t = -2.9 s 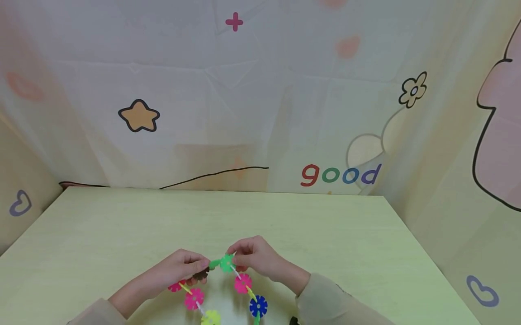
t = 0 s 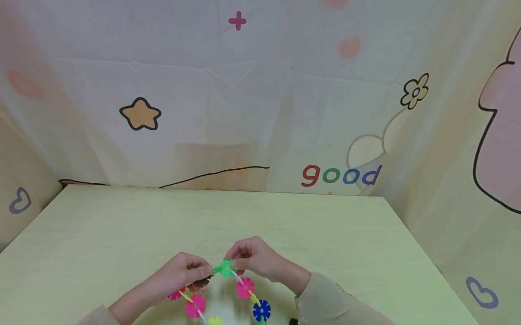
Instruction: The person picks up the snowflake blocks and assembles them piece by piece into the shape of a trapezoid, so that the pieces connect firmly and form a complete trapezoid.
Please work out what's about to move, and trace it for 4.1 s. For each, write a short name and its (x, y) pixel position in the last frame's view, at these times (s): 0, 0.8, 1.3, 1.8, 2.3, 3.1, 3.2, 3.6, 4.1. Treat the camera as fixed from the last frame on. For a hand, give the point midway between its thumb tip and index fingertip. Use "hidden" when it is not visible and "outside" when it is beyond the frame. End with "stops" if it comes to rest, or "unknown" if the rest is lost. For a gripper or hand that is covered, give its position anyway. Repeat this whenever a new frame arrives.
colorful snowflake block assembly: (224, 302) (227, 306) (224, 308) (222, 296) (222, 274) (241, 243) (243, 240) (249, 237) (251, 238)
left hand: (220, 268) (222, 273) (221, 274) (215, 266) (205, 247) (227, 226) (229, 224) (233, 224) (234, 228)
right hand: (234, 256) (235, 261) (232, 263) (241, 247) (255, 252) (268, 223) (269, 221) stops

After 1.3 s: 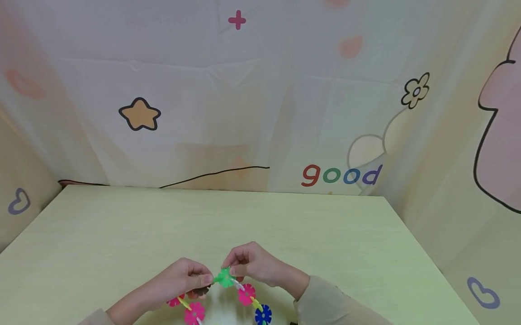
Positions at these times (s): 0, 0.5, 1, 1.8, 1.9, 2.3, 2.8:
colorful snowflake block assembly: (224, 309) (222, 297) (222, 275) (241, 243) (243, 241) (249, 238) (251, 239)
left hand: (221, 275) (215, 266) (206, 247) (227, 226) (229, 225) (233, 225) (235, 229)
right hand: (233, 264) (242, 248) (255, 253) (268, 224) (269, 221) stops

